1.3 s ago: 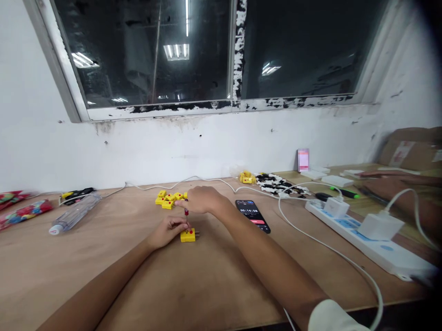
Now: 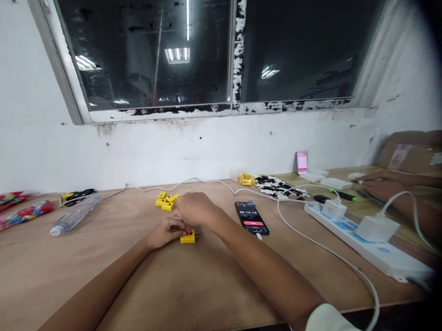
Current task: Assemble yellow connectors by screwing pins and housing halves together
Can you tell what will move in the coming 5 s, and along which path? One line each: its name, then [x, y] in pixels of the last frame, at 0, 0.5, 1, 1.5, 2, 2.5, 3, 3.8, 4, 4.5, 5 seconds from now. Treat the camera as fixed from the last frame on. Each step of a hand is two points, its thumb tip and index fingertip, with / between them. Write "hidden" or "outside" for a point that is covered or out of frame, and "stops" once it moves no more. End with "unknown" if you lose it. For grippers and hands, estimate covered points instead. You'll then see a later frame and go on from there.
right hand: [176, 214]/[182, 212] [184, 214]/[186, 213] [193, 212]/[191, 216] [178, 207]/[186, 208] [186, 210]/[187, 217] [181, 211]/[181, 216] [189, 209]/[174, 219] [180, 210]/[174, 216] [182, 209]/[174, 207] [171, 208]/[171, 210] [181, 210]/[177, 207]

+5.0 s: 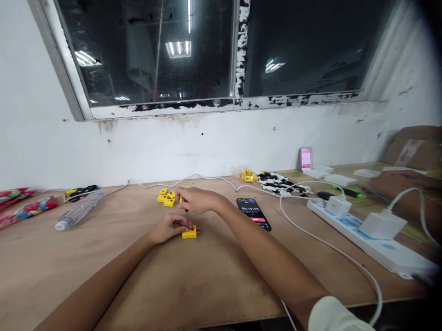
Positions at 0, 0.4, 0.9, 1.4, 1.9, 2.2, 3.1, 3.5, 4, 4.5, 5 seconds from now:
small red and purple screwdriver: [186, 210] [185, 208] [188, 209] [187, 209] [186, 210] [184, 209] [184, 208] [185, 199] [206, 183] [199, 191] [194, 198]
left hand: [191, 229]/[192, 229] [191, 229]/[192, 229] [192, 228]/[192, 230] [190, 228]/[190, 229] [190, 228]/[190, 230] [190, 228]/[191, 228] [189, 226]/[191, 224] [184, 219]/[186, 215] [194, 221]/[195, 222] [188, 219]/[193, 217] [186, 239]/[190, 229]
right hand: [182, 205]/[179, 203] [187, 209]/[181, 212] [177, 205]/[187, 211] [186, 210]/[178, 208] [179, 209]/[185, 213] [186, 208]/[182, 209] [184, 208]/[177, 211] [182, 195]/[175, 191] [203, 185]/[199, 184] [202, 191]/[194, 195] [194, 241]/[189, 230]

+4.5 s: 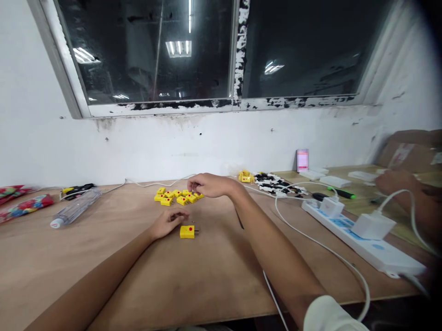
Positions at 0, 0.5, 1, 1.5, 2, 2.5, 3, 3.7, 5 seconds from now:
small red and purple screwdriver: [195, 190] [191, 197] [187, 204] [189, 208] [190, 212] [190, 212] [191, 210] [191, 210] [182, 205]
yellow connector cover: [184, 230] [183, 230] [182, 214] [182, 220] [183, 219] [177, 216] [181, 221] [183, 219] [184, 217]
left hand: [185, 218]/[189, 217] [182, 238]/[187, 229] [183, 239]/[186, 230] [177, 217]/[178, 214] [183, 221]/[185, 217] [175, 207]/[177, 210] [175, 226]/[187, 218] [182, 224]/[183, 214] [183, 236]/[186, 228]
right hand: [199, 191]/[190, 194] [190, 240]/[186, 229] [187, 222]/[188, 214] [182, 218]/[190, 215] [195, 220]/[196, 221] [195, 222]/[196, 222] [194, 221]/[197, 222] [192, 221]/[194, 222] [176, 204]/[172, 201]

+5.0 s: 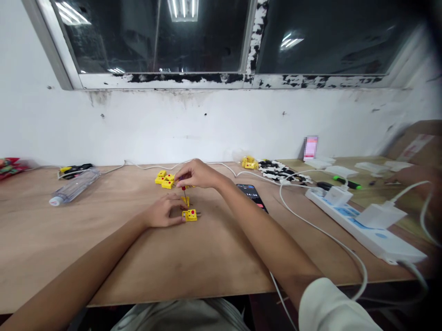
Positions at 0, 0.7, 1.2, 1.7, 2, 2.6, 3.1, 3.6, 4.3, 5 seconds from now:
right hand: [178, 187]/[174, 184] [179, 190]/[181, 189] [179, 189]/[178, 189] [179, 190]/[179, 188] [180, 190]/[181, 190] [182, 193]/[179, 193] [182, 194]/[181, 196] [185, 192]/[182, 192] [183, 188]/[190, 193] [181, 188]/[188, 194]

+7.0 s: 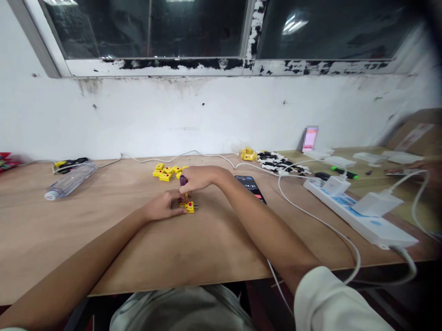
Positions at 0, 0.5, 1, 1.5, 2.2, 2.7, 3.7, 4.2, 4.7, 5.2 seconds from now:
right hand: [183, 192]/[189, 194] [187, 190]/[186, 188] [190, 189]/[188, 189] [181, 181]/[185, 184] [180, 182]/[182, 188] [180, 180]/[177, 180] [185, 184]/[177, 176] [184, 186]/[180, 183] [185, 187]/[179, 183] [188, 184]/[181, 175]

